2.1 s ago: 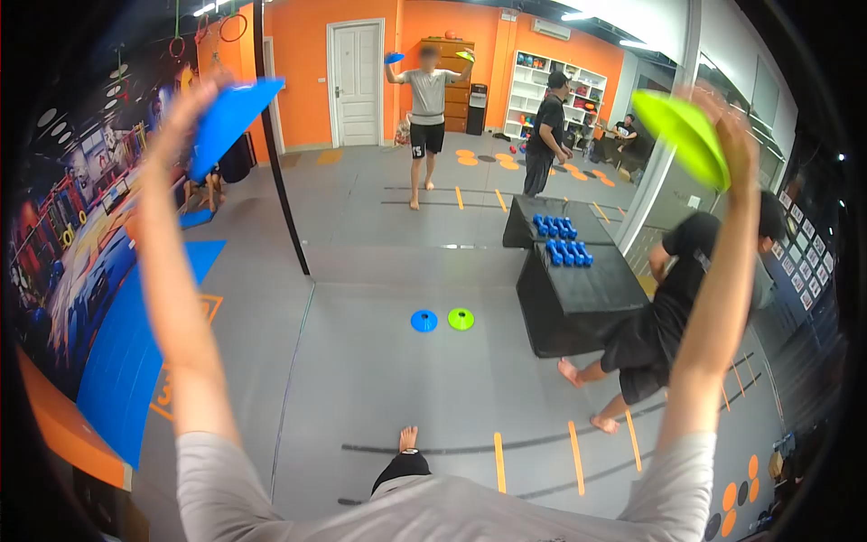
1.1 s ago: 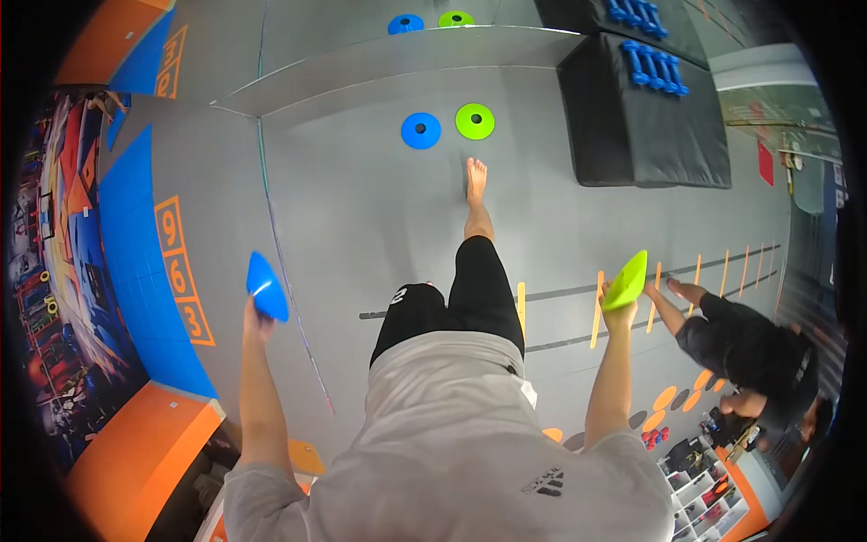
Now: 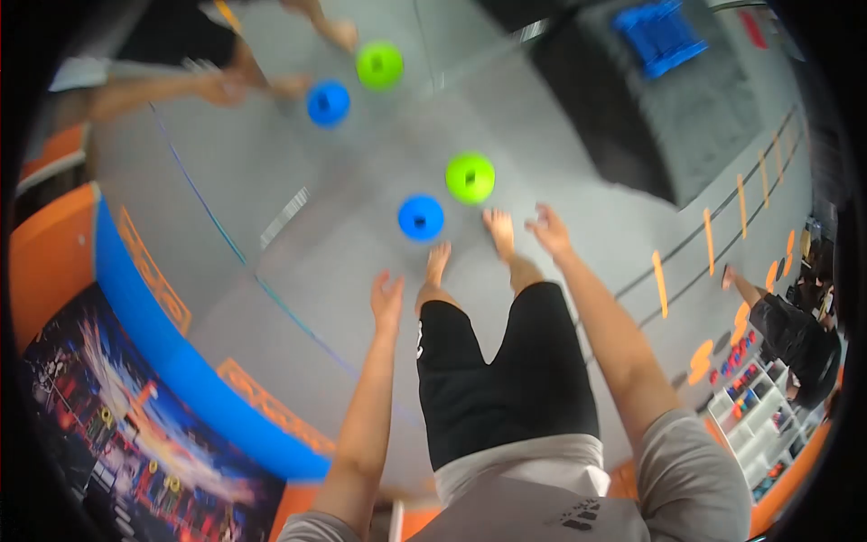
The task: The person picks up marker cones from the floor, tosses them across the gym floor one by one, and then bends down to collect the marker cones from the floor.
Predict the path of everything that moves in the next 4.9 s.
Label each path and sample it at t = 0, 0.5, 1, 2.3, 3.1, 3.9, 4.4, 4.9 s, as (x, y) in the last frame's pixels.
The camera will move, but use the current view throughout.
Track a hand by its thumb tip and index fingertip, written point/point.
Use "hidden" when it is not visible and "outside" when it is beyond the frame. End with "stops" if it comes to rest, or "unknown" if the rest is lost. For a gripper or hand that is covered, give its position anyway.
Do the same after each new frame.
left hand: (400, 278)/(387, 271) (559, 429)/(564, 402) outside outside (654, 505)/(655, 500) (638, 514)/(638, 512) (622, 496)/(622, 495) (602, 472)/(600, 471)
right hand: (526, 225)/(538, 204) (656, 537)/(674, 522) outside outside (617, 530)/(615, 528) (616, 520)/(617, 518) (607, 496)/(607, 494) (602, 467)/(599, 467)

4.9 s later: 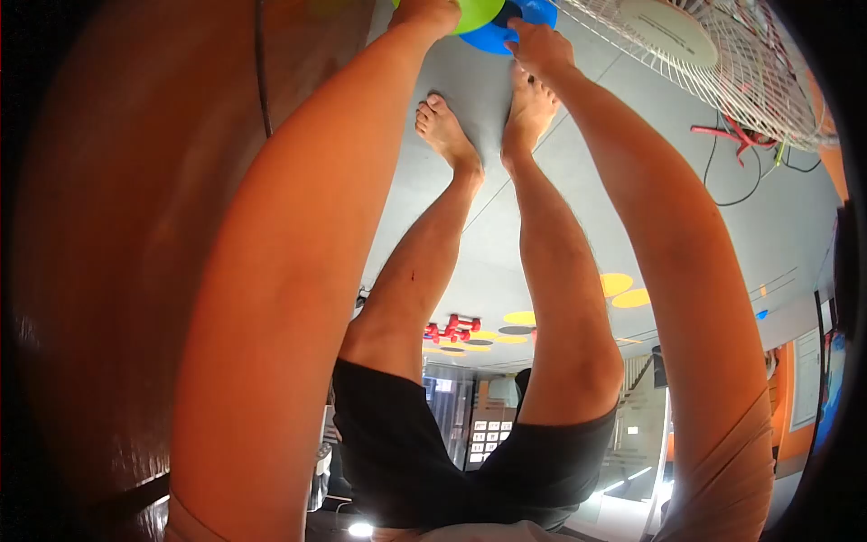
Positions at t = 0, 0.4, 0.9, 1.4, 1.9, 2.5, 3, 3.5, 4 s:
blue marker cone: (507, 23) (684, 357) outside outside (615, 535) (680, 492) (731, 475) (756, 437) (758, 439)
green marker cone: (463, 11) (516, 415) outside outside (636, 516) (688, 484) (714, 463) (732, 449) (739, 447)
left hand: (452, 8)/outside (468, 442)/(434, 408) outside outside (629, 525)/(653, 509) (688, 495)/(693, 489) (733, 480)/(741, 472) (759, 441)/(764, 433) (760, 441)/(765, 434)
right hand: (505, 44)/(510, 24) (652, 388)/(655, 371) outside outside outside/(625, 519) (668, 494)/(671, 483) (702, 469)/(706, 463) (726, 454)/(725, 448) (738, 451)/(738, 444)

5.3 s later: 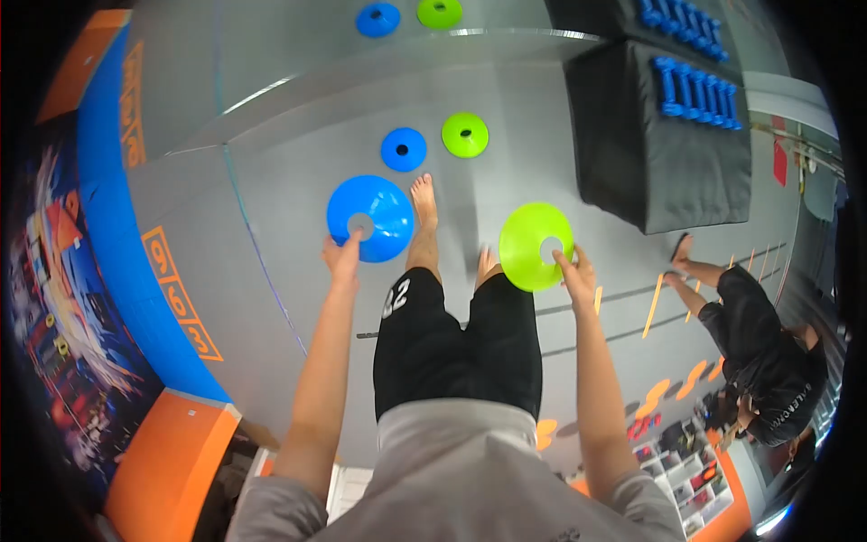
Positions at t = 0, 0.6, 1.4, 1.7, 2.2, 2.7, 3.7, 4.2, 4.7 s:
blue marker cone: (370, 218) (406, 156) (411, 164) (425, 167) (439, 169) (441, 174) (444, 180) (440, 178) (438, 185)
green marker cone: (536, 247) (465, 147) (472, 156) (471, 161) (462, 159) (469, 171) (476, 175) (473, 173) (486, 176)
stack of green marker cones: (465, 134) (465, 134) (471, 155) (469, 159) (461, 157) (468, 168) (473, 173) (472, 170) (478, 164)
left hand: (358, 226)/(337, 229) (403, 154)/(384, 162) (405, 165)/(389, 169) (418, 169)/(402, 170) (435, 169)/(425, 169) (436, 176)/(436, 174) (430, 172)/(439, 173) (432, 176)/(434, 173) (442, 179)/(445, 166)
right hand: (553, 247)/(573, 242) (481, 148)/(488, 150) (483, 151)/(496, 145) (481, 157)/(493, 148) (469, 156)/(478, 148) (472, 171)/(469, 164) (472, 159)/(468, 173) (473, 158)/(473, 166) (476, 173)/(476, 153)

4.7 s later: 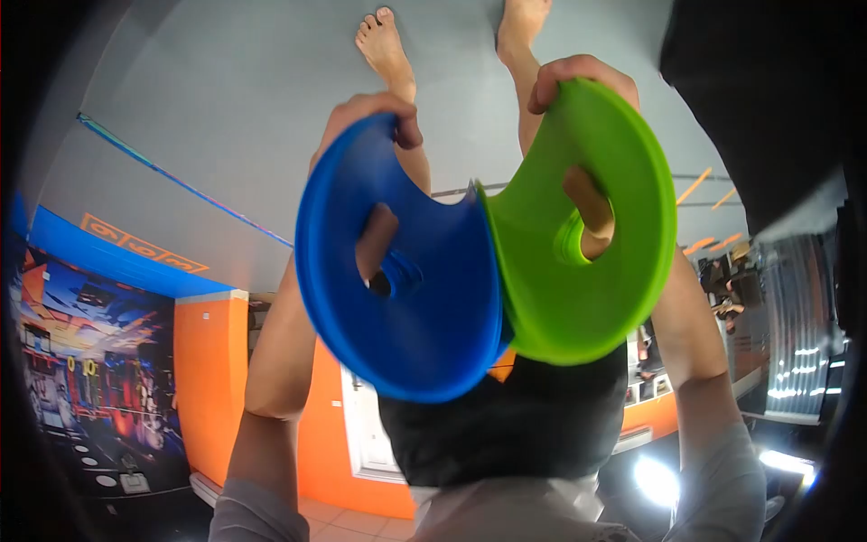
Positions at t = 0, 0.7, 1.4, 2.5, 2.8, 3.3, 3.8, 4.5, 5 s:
blue marker cone: (393, 260) (426, 519) (645, 421) (592, 351) (583, 346) (559, 352) (550, 351) (535, 335) (528, 359)
green marker cone: (585, 224) outside (613, 513) hidden hidden hidden hidden hidden hidden
stack of green marker cones: (580, 226) outside (613, 513) (581, 431) (574, 424) hidden hidden hidden hidden

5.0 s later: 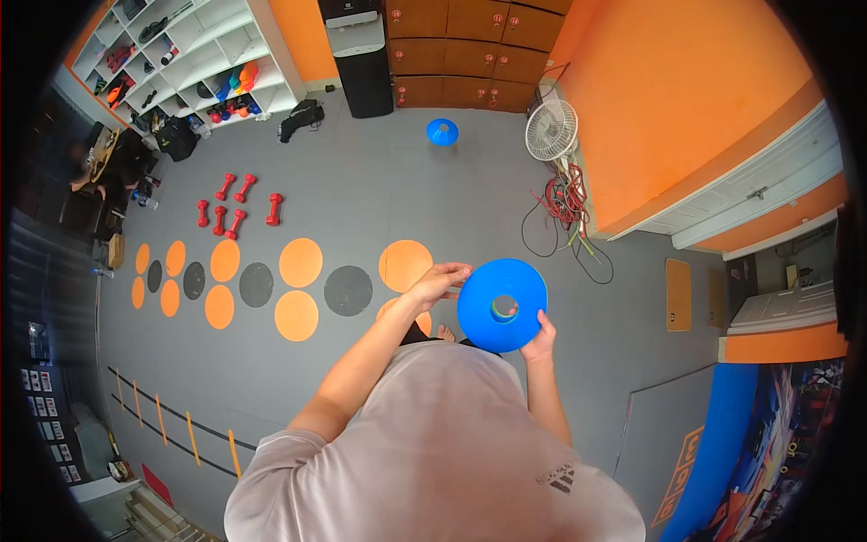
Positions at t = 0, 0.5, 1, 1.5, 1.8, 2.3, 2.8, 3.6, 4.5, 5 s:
blue marker cone: (503, 305) (484, 282) (478, 275) (438, 182) (426, 145) (416, 136) stops
blue marker cone: hidden hidden hidden (514, 306) (509, 306) (498, 295) (492, 275) (505, 135) (489, 140) (489, 140)
blue marker cone: hidden hidden hidden hidden hidden hidden (527, 313) (545, 321) (528, 312) (494, 348)
left hand: (469, 268)/(473, 273) (455, 250)/(453, 255) (446, 239)/(453, 248) (414, 222)/(417, 225) (457, 251)/(459, 253) (473, 264)/(471, 266) (471, 234)/(479, 240) (475, 212)/(466, 209) (502, 275)/(499, 278) (476, 314)/(478, 322)
right hand: (542, 308)/(525, 296) (530, 286)/(506, 274) (533, 297)/(512, 285) (553, 309)/(534, 299) (547, 309)/(529, 300) (544, 301)/(520, 288) (548, 309)/(533, 296) (570, 334)/(559, 322) (571, 326)/(546, 302) (555, 384)/(538, 366)

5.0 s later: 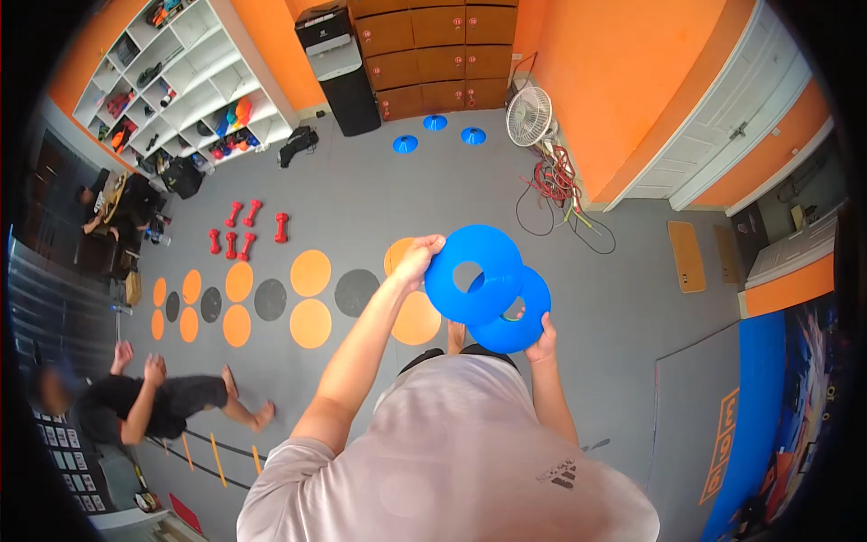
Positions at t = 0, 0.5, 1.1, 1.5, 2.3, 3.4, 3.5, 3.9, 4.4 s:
blue marker cone: (473, 274) (478, 460) (460, 255) (485, 279) stops
blue marker cone: (515, 314) (539, 474) outside outside outside (466, 471) (456, 469) (445, 462) (445, 462)
left hand: (448, 241)/(453, 251) (528, 427)/(518, 431) (490, 380)/(484, 371) (546, 507)/(545, 492) (518, 539)/(520, 537) (487, 476)/(487, 463) (489, 476)/(489, 463) (553, 526)/(550, 510) (551, 515)/(551, 513)
right hand: (548, 313)/(529, 300) (586, 438)/(574, 423) (614, 501)/(606, 489) (599, 522)/(588, 511) (578, 540)/(566, 522) (604, 539)/(595, 529) (603, 537)/(594, 527) (594, 529)/(581, 516) (591, 529)/(582, 516)

